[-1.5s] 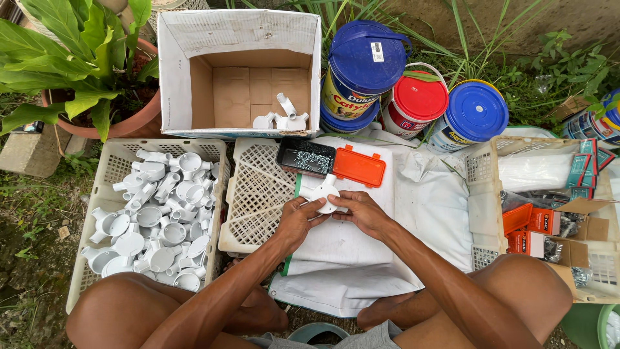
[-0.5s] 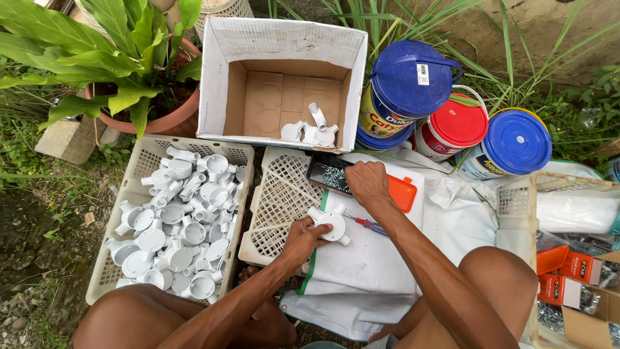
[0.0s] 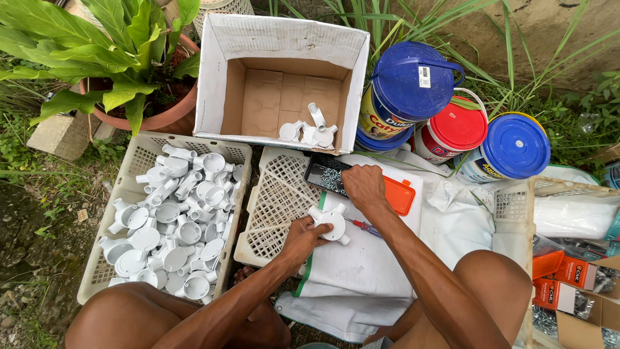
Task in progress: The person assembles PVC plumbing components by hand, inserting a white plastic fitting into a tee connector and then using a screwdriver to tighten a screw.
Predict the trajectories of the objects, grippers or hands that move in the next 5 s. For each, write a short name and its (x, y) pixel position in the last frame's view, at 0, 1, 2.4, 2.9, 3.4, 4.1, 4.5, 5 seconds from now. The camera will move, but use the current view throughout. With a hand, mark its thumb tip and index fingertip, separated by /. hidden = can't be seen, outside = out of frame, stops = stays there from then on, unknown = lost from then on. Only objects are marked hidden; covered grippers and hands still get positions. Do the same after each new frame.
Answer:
white PVC tee junction box: (331, 224) (351, 221) (352, 219) (351, 220) (350, 220) (349, 219) (343, 213) (337, 207)
red and blue screwdriver: (363, 226) hidden hidden hidden hidden hidden (368, 229) (397, 233)
left hand: (334, 225)/(330, 220) (354, 224)/(347, 217) (363, 226)/(354, 215) (361, 227)/(353, 217) (361, 227)/(353, 219) (358, 226)/(350, 219) (351, 218)/(341, 208) (345, 213)/(336, 204)
right hand: (354, 180)/(355, 188) (368, 227)/(372, 219) (365, 241)/(363, 237) (363, 242)/(361, 238) (360, 240)/(360, 237) (357, 236)/(363, 232) (376, 236)/(372, 224) (402, 240)/(398, 227)

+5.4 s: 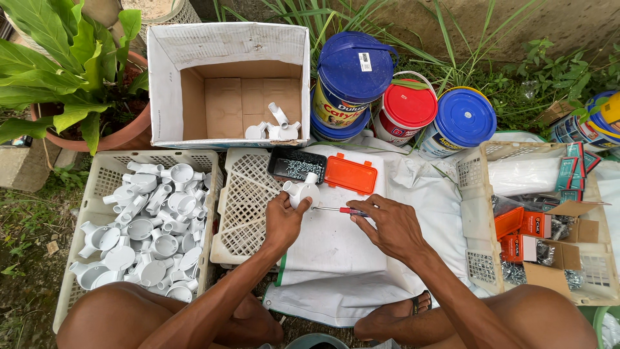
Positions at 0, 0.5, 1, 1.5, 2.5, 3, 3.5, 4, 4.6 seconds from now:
right hand: (353, 215)/(349, 206) (354, 218)/(345, 212) (348, 224)/(350, 216) (352, 215)/(354, 211) (340, 219)/(352, 217) (345, 215)/(347, 207) (345, 218)/(348, 234) (342, 219)/(349, 209) (344, 222)/(351, 213)

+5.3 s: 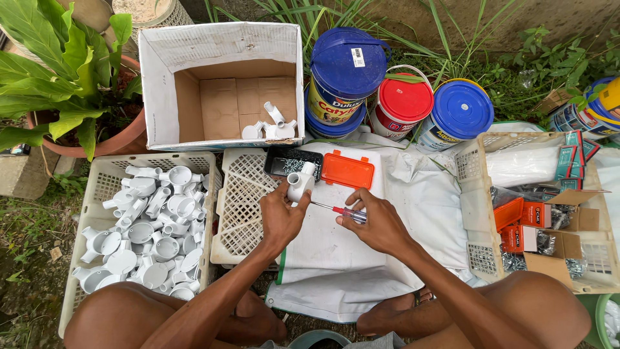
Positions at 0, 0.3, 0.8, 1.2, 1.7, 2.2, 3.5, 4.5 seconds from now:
white PVC tee junction box: (300, 183) (297, 184) (303, 185) (296, 184) (297, 186) (293, 184) (290, 184) (268, 184)
left hand: (309, 192)/(295, 181) (306, 194)/(294, 186) (311, 195)/(297, 184) (304, 192)/(292, 184) (304, 195)/(292, 186) (302, 192)/(293, 183) (297, 192)/(281, 180) (279, 189)/(266, 181)
right hand: (341, 220)/(349, 205) (340, 212)/(341, 202) (342, 209)/(346, 221) (343, 211)/(345, 202) (335, 214)/(342, 220) (335, 214)/(337, 202) (331, 211)/(338, 203) (335, 206)/(338, 198)

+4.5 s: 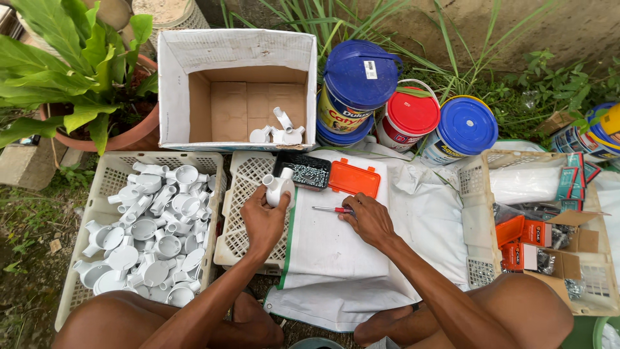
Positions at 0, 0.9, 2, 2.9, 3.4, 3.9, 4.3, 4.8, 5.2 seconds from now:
white PVC tee junction box: (279, 188) (290, 207) (289, 208) (326, 204) (337, 201) (333, 196) stops
left hand: (290, 195)/(276, 185) (289, 204)/(286, 195) (292, 202)/(286, 193) (338, 211)/(330, 195) (346, 209)/(339, 191) (341, 206)/(333, 187) stops
right hand: (341, 214)/(345, 207) (314, 176)/(313, 175) (311, 181)/(311, 178) (345, 210)/(342, 201) (354, 206)/(353, 198) (349, 199)/(347, 194) (341, 200)/(340, 196) (340, 196)/(341, 195) (342, 196)/(345, 201)

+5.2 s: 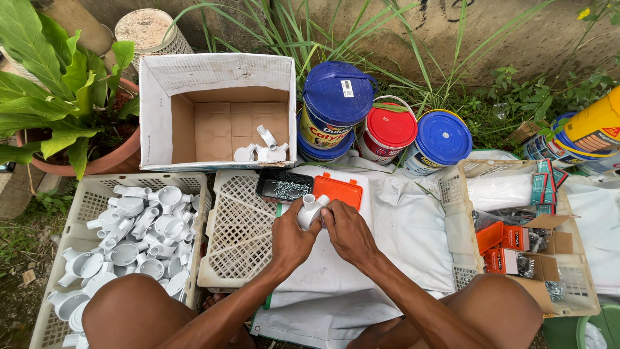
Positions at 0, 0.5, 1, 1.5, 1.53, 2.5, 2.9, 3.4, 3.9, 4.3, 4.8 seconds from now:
white PVC tee junction box: (311, 211) (309, 212) (308, 214) (304, 209) (303, 208) (293, 204) (298, 206) (298, 211) (295, 210) (297, 210) (290, 211)
red and blue screwdriver: (323, 224) (323, 224) (323, 224) (323, 224) (323, 224) (340, 217) (340, 219) (341, 221) (337, 219) (338, 220) (332, 218)
left hand: (320, 220)/(310, 201) (316, 222)/(307, 202) (316, 223)/(308, 203) (310, 217)/(299, 201) (310, 217)/(299, 200) (300, 212)/(291, 194) (303, 216)/(296, 196) (304, 222)/(296, 203) (304, 218)/(293, 201) (305, 219)/(295, 200) (299, 218)/(287, 202)
right hand: (323, 210)/(326, 215) (323, 212)/(324, 216) (321, 211)/(324, 221) (330, 232)/(329, 221) (331, 232)/(328, 221) (351, 223)/(341, 213) (351, 226)/(340, 216) (349, 229)/(343, 218) (351, 226)/(340, 218) (346, 223)/(344, 228) (336, 226)/(339, 213)

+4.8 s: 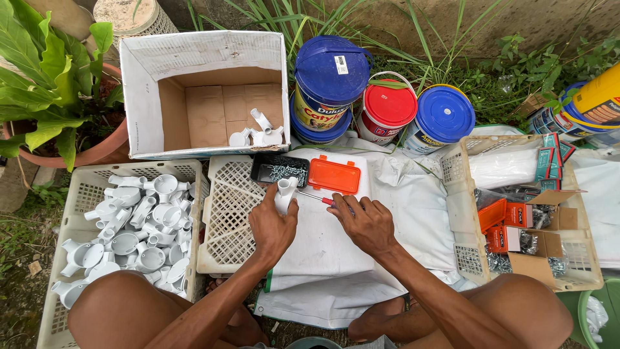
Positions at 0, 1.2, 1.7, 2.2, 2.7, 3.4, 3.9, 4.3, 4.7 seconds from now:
right hand: (332, 208)/(335, 195) (333, 205)/(333, 225) (329, 206)/(337, 197) (333, 213)/(341, 199) (331, 203)/(336, 209) (327, 206)/(337, 203) (327, 215)/(338, 204) (330, 206)/(340, 202) (326, 211)/(334, 216)

